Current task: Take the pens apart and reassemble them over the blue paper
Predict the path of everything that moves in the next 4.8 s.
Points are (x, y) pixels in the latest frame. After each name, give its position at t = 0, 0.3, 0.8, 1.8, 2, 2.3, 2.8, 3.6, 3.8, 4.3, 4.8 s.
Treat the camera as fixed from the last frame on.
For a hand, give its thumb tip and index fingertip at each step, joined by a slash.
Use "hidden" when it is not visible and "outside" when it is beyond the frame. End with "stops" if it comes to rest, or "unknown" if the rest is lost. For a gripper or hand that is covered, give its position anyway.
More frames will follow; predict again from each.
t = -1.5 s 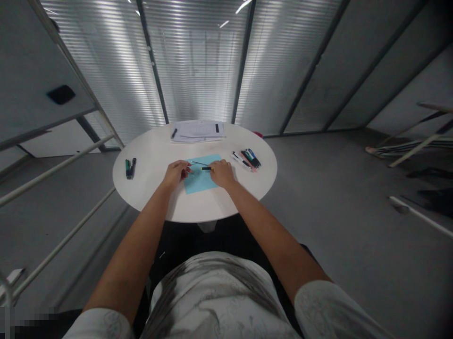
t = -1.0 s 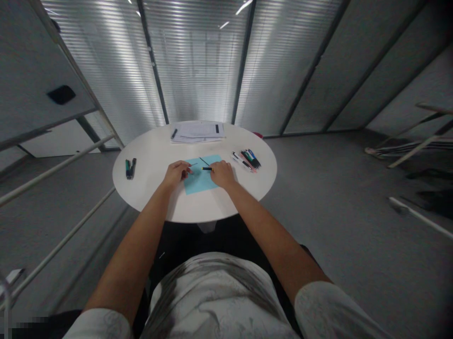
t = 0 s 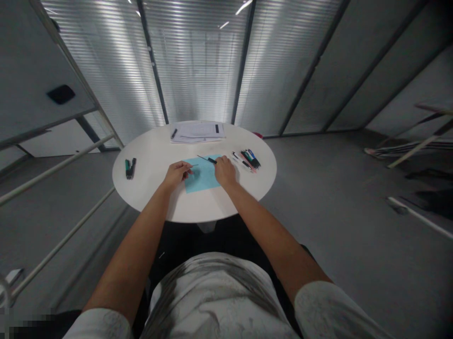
yellow pen with black grip: (214, 162) (206, 167) (205, 169) (204, 170) (203, 171) (201, 168) (201, 167) (210, 158) stops
thin pen refill: (203, 158) (192, 165) (186, 161) (187, 162) (187, 162) (185, 160) (185, 159) (207, 155) stops
left hand: (192, 167)/(192, 168) (195, 167)/(195, 170) (191, 162)/(192, 165) (190, 162)/(191, 164) (191, 162)/(192, 165) (188, 160)/(189, 163) (187, 160)/(188, 162) (194, 166)/(195, 166) (189, 162)/(191, 162) (202, 168)/(201, 164) (197, 169)/(195, 169)
right hand: (215, 164)/(215, 164) (205, 168)/(203, 166) (200, 170)/(202, 162) (203, 171)/(199, 166) (200, 172)/(199, 170) (203, 169)/(197, 165) (203, 169)/(198, 164) (211, 160)/(210, 157) stops

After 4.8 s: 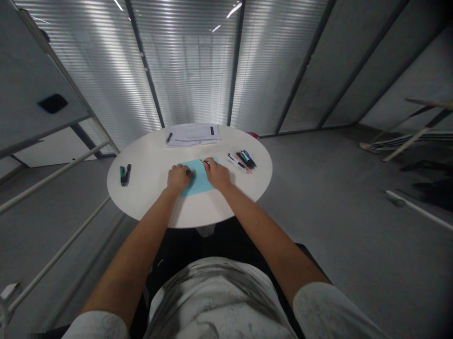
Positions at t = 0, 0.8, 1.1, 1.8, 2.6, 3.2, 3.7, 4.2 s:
yellow pen with black grip: (206, 163) (200, 165) (200, 166) (201, 170) (199, 171) stops
small pen tip cone: (188, 173) (180, 169) (183, 164) (189, 167) (191, 169) (192, 171) stops
left hand: (193, 173)/(191, 173) (185, 167)/(186, 166) (185, 164)/(186, 163) (191, 166)/(190, 163) (193, 167)/(191, 168) (194, 168)/(193, 171) (196, 171)/(196, 174) (197, 172)/(195, 174)
right hand: (205, 164)/(206, 162) (203, 168)/(198, 162) (203, 169)/(198, 164) (199, 170)/(198, 168) (199, 172)/(195, 168) (199, 173)/(196, 170) (197, 175)/(197, 174) (197, 176)/(198, 175)

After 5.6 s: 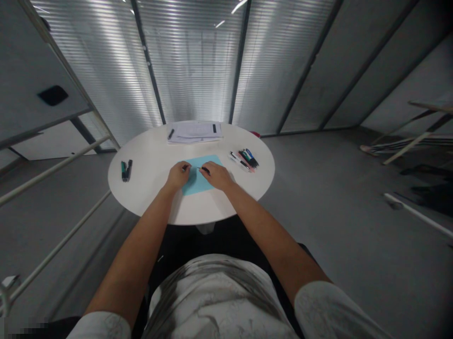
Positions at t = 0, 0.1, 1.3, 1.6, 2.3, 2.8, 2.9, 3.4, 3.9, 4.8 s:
small pen tip cone: (188, 168) (186, 166) (197, 171) (197, 170) (197, 171) hidden hidden hidden hidden hidden
left hand: (190, 168)/(191, 167) (190, 166)/(191, 166) (199, 170)/(198, 172) (198, 170)/(198, 172) (200, 172)/(198, 172) (198, 170)/(196, 171) (197, 169)/(196, 170) (194, 167)/(192, 169) stops

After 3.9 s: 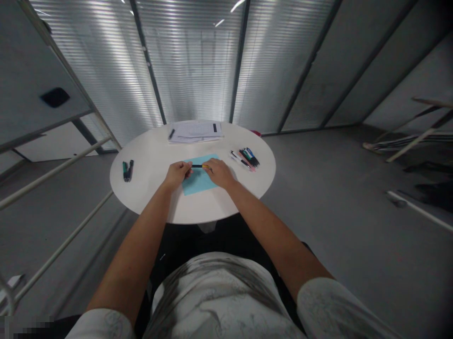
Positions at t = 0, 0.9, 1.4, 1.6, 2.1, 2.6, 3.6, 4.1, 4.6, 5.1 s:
yellow pen with black grip: (202, 167) (200, 167) (200, 167) (200, 168) (200, 167) (201, 166) (222, 160) (220, 157) (216, 165) (224, 160)
right hand: (204, 168)/(202, 168) (204, 167)/(204, 170) (203, 168)/(205, 170) (203, 169)/(205, 167) (203, 169)/(204, 166) (203, 167)/(205, 169) (239, 145)/(229, 156) (223, 148)/(217, 155) (209, 166)/(207, 170) (219, 159)/(215, 165)

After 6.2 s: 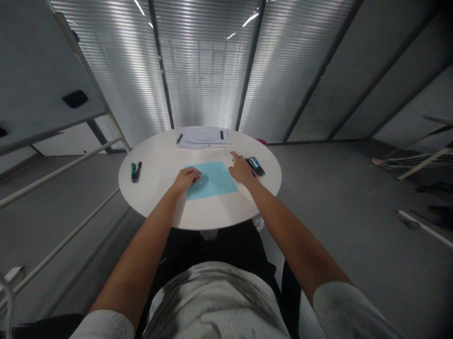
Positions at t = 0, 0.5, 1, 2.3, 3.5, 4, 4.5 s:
yellow pen with black grip: (233, 162) (238, 161) hidden (242, 166) stops
black pen: (139, 171) (139, 171) (139, 171) (143, 167) (197, 156) (213, 165) (211, 167)
left hand: (200, 173)/(201, 175) (200, 173)/(201, 176) (194, 166)/(196, 167) (155, 175)/(149, 172) (185, 162)/(185, 161) (200, 169)/(199, 171) (200, 169)/(198, 171)
right hand: (233, 168)/(232, 154) (238, 169)/(236, 167) unknown

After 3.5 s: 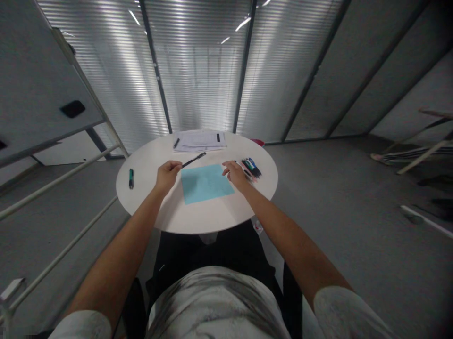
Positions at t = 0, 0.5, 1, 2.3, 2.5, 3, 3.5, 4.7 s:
black pen: (193, 160) (208, 169) (206, 171) stops
left hand: (181, 167)/(182, 165) (196, 173)/(196, 175) (196, 173)/(195, 174) (194, 172)/(192, 173) stops

